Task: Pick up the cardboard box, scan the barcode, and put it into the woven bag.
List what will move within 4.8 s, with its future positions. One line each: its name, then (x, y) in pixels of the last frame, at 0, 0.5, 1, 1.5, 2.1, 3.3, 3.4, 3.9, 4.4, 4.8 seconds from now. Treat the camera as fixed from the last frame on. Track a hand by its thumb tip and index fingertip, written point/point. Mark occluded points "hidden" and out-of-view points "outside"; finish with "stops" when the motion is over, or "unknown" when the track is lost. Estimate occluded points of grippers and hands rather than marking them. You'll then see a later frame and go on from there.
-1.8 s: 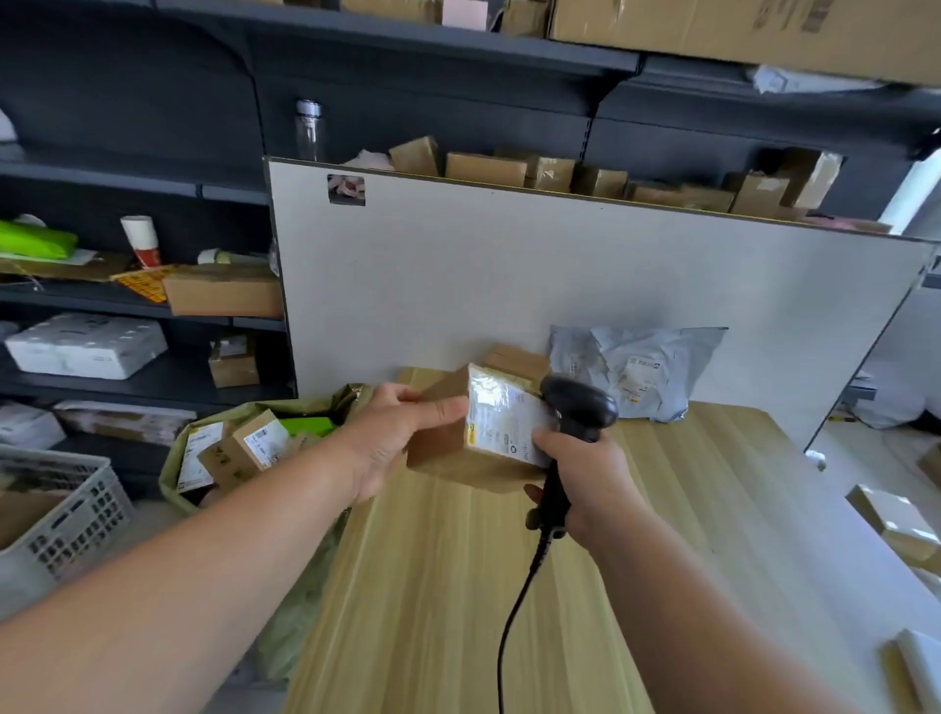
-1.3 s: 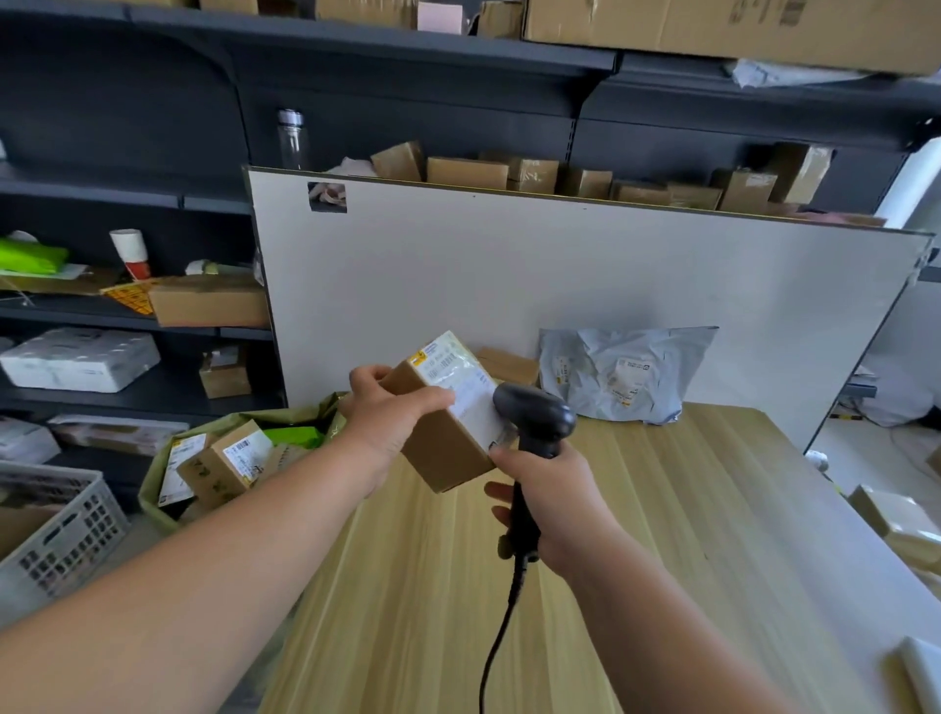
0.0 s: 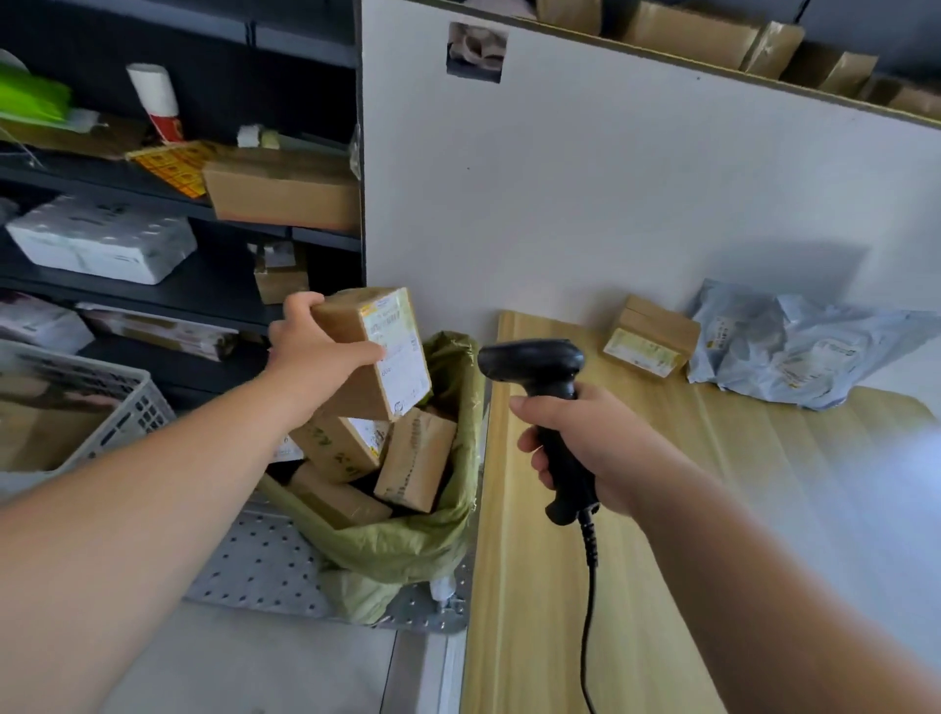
black barcode scanner: (553, 412) (523, 395) (535, 406) (560, 421) (801, 444) (769, 408) (783, 406) (848, 434) (839, 597) (822, 708)
small cardboard box with white label: (370, 353) (409, 330) (429, 367) (439, 377) stops
cardboard box with yellowish label: (651, 339) (651, 339) (651, 339) (651, 339) (651, 339) (664, 355) (670, 360) (731, 390) (680, 640) (423, 543)
left hand: (381, 345)/(324, 293) (414, 350)/(380, 293) (444, 393)/(422, 353) (458, 394)/(438, 363) (626, 384)/(605, 334) (681, 363)/(687, 304) (695, 356)/(671, 297) (740, 378)/(672, 353) (642, 659)/(576, 574) (415, 645)/(303, 529)
right hand: (507, 401)/(518, 410) (485, 391)/(498, 400) (502, 398)/(512, 406) (527, 414)/(538, 420) (758, 433)/(766, 435) (747, 398)/(749, 404) (760, 397)/(764, 403) (813, 422)/(820, 418) (768, 609)/(791, 581) (725, 705)/(711, 663)

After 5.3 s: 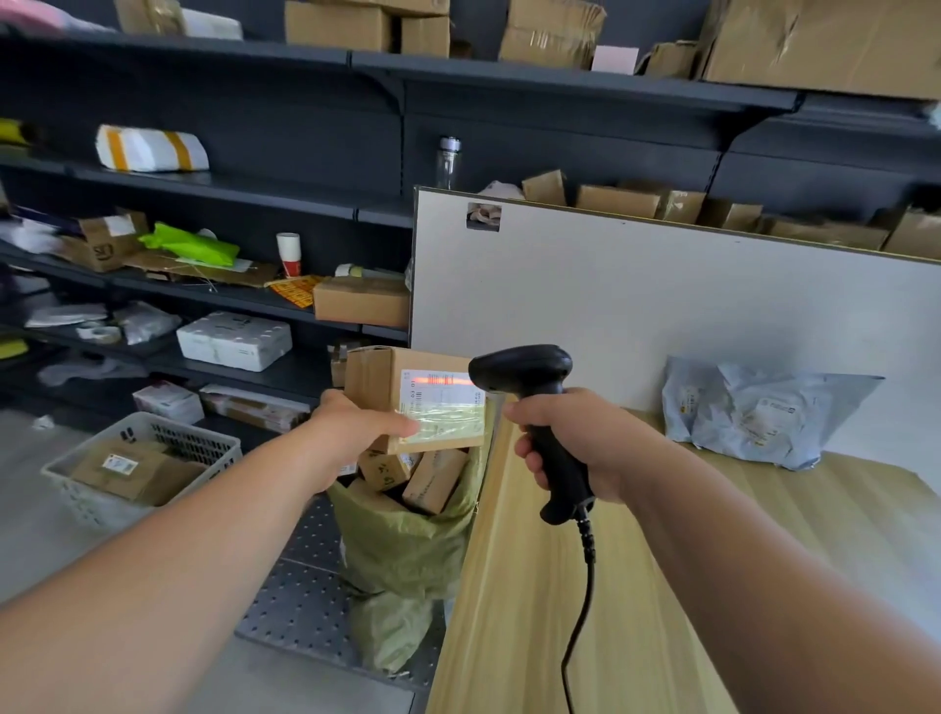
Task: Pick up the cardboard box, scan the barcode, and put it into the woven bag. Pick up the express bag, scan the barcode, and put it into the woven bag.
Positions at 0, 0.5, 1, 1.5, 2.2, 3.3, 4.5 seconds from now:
black barcode scanner: (544, 415) (544, 408) (494, 404) (482, 413) (479, 433) (578, 503) outside
cardboard box with yellowish label: (419, 399) (409, 391) (417, 419) (430, 441) (424, 488) (410, 486) (410, 486)
left hand: (419, 428)/(360, 401) (406, 382)/(356, 366) (429, 369)/(407, 383) (439, 424)/(446, 394) (424, 486)/(438, 452) (499, 481)/(505, 442) (807, 549)/(807, 501)
right hand: (502, 415)/(513, 427) (511, 402)/(516, 412) (470, 398)/(476, 407) (462, 408)/(470, 413) (460, 428)/(468, 434) (549, 490)/(559, 496) outside

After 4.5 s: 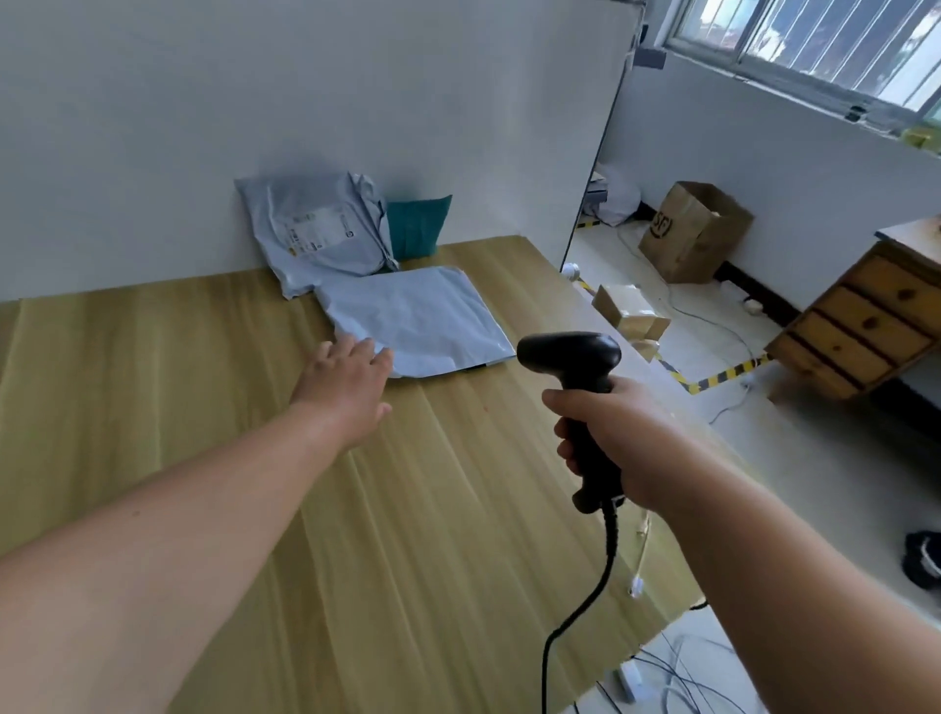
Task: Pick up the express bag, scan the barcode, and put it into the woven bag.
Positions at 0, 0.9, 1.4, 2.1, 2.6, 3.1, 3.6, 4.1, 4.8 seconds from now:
black barcode scanner: (587, 403) (554, 330) (541, 399) (433, 475) (484, 477) (507, 451) (501, 434) (408, 386) outside
large grey express bag: (416, 319) (418, 320) (351, 475) (313, 506) (383, 493) (400, 493) (403, 502) (247, 495) outside
left hand: (393, 397)/(387, 338) (370, 314)/(381, 326) (261, 544)/(263, 533) (342, 585)/(297, 555) (305, 451)/(272, 436) (345, 452)/(323, 463) (338, 457)/(313, 452) (179, 401)/(158, 377) outside
right hand: (542, 398)/(554, 407) (522, 331)/(531, 335) (505, 416)/(516, 412) (402, 491)/(414, 491) (450, 482)/(463, 487) (471, 443)/(491, 460) (464, 437)/(484, 445) (360, 388)/(379, 398) outside

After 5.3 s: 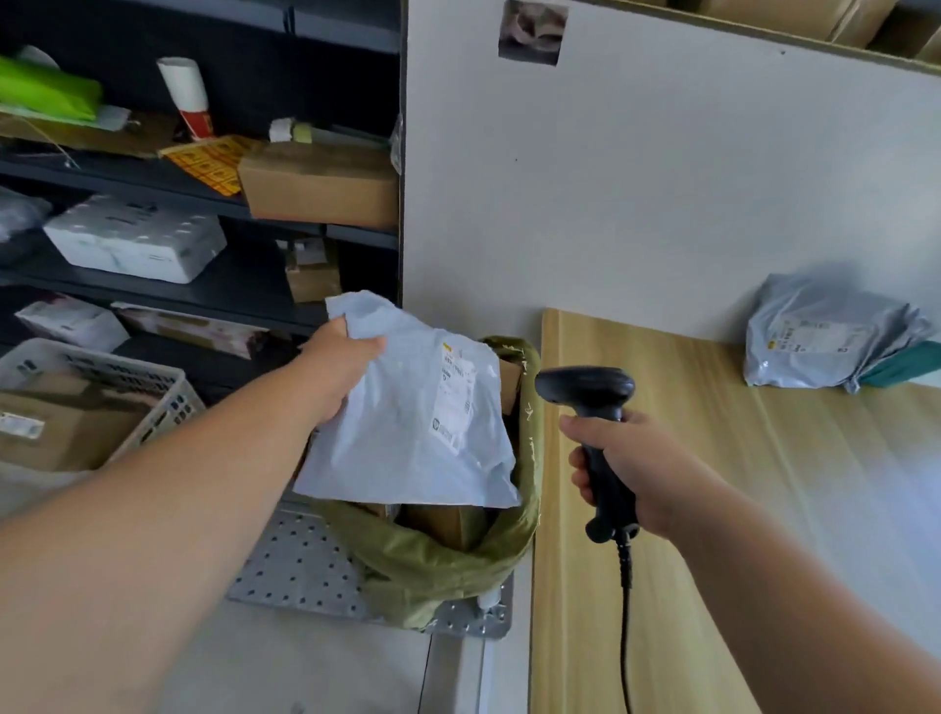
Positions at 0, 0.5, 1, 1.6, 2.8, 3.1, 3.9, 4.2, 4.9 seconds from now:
black barcode scanner: (600, 436) (540, 433) (552, 450) (809, 468) outside outside outside outside (938, 662)
large grey express bag: (415, 409) (404, 448) (405, 452) (371, 431) stops
smaller grey express bag: (823, 333) (823, 333) (823, 333) (823, 333) (820, 342) (806, 353) (708, 520) (677, 544) (706, 564)
left hand: (392, 338)/(381, 332) (443, 476)/(433, 407) (451, 487)/(449, 434) (630, 412)/(616, 367) (858, 330)/(861, 280) (832, 334)/(828, 328) (729, 510)/(713, 504) (667, 567)/(650, 556) (749, 637)/(710, 566)
right hand: (556, 425)/(567, 430) (505, 429)/(516, 435) (518, 442)/(529, 451) (759, 451)/(767, 453) outside outside outside (903, 642)/(916, 654) (888, 640)/(906, 653)

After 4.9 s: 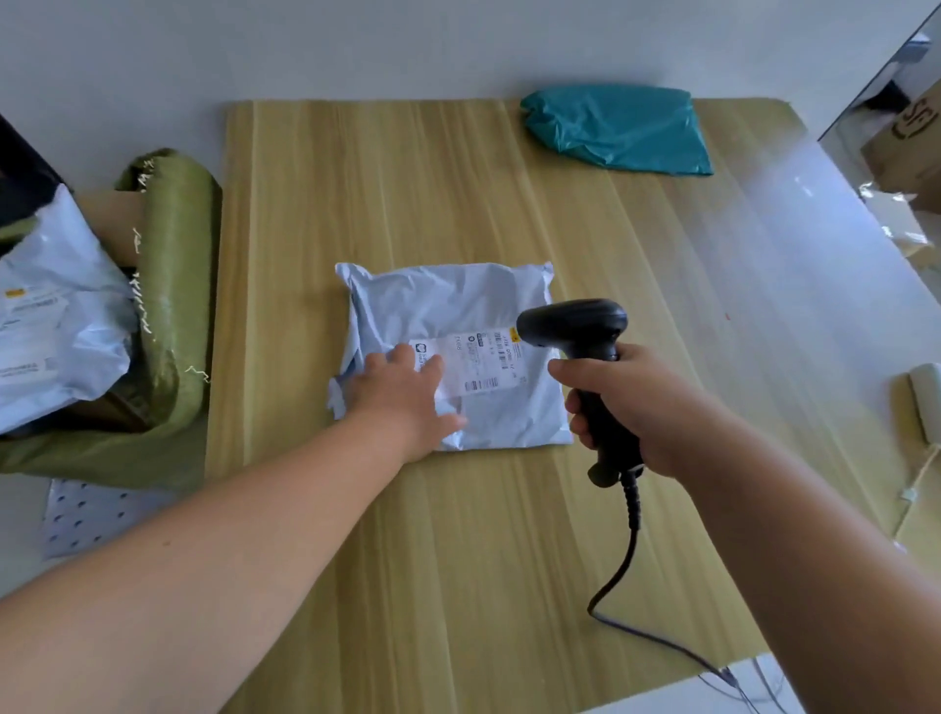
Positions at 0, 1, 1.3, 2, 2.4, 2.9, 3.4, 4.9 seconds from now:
black barcode scanner: (593, 374) (592, 336) (587, 283) (552, 236) (314, 186) (41, 218) (77, 252) (738, 172)
smaller grey express bag: (453, 356) (454, 344) (414, 311) (365, 297) (137, 241) (43, 311) (56, 341) hidden
left hand: (462, 414)/(433, 356) (421, 320)/(411, 314) (383, 286)/(380, 268) (332, 264)/(329, 231) outside outside (52, 353)/(32, 299) (590, 146)/(615, 106)
right hand: (549, 369)/(566, 376) (550, 326)/(560, 337) (533, 272)/(546, 290) (498, 234)/(516, 249) (235, 187)/(275, 208) outside/(8, 241) (11, 264)/(54, 276) (712, 162)/(715, 170)

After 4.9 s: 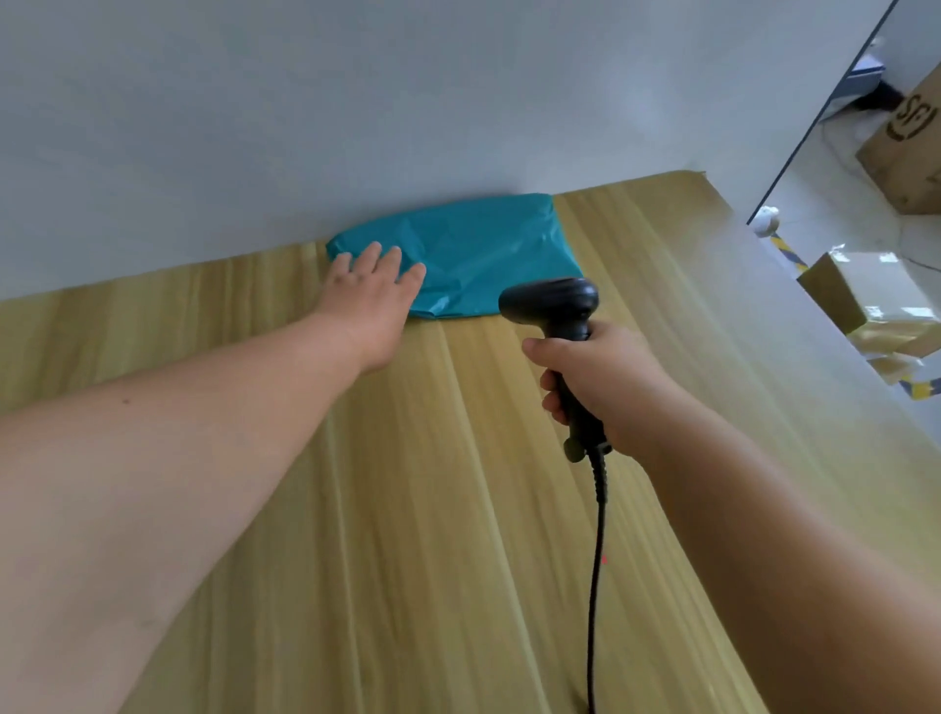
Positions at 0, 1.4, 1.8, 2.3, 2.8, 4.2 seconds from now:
black barcode scanner: (568, 350) outside hidden hidden hidden outside
teal express bag: (459, 256) outside outside outside outside outside
left hand: (385, 311)/(416, 251) outside unknown

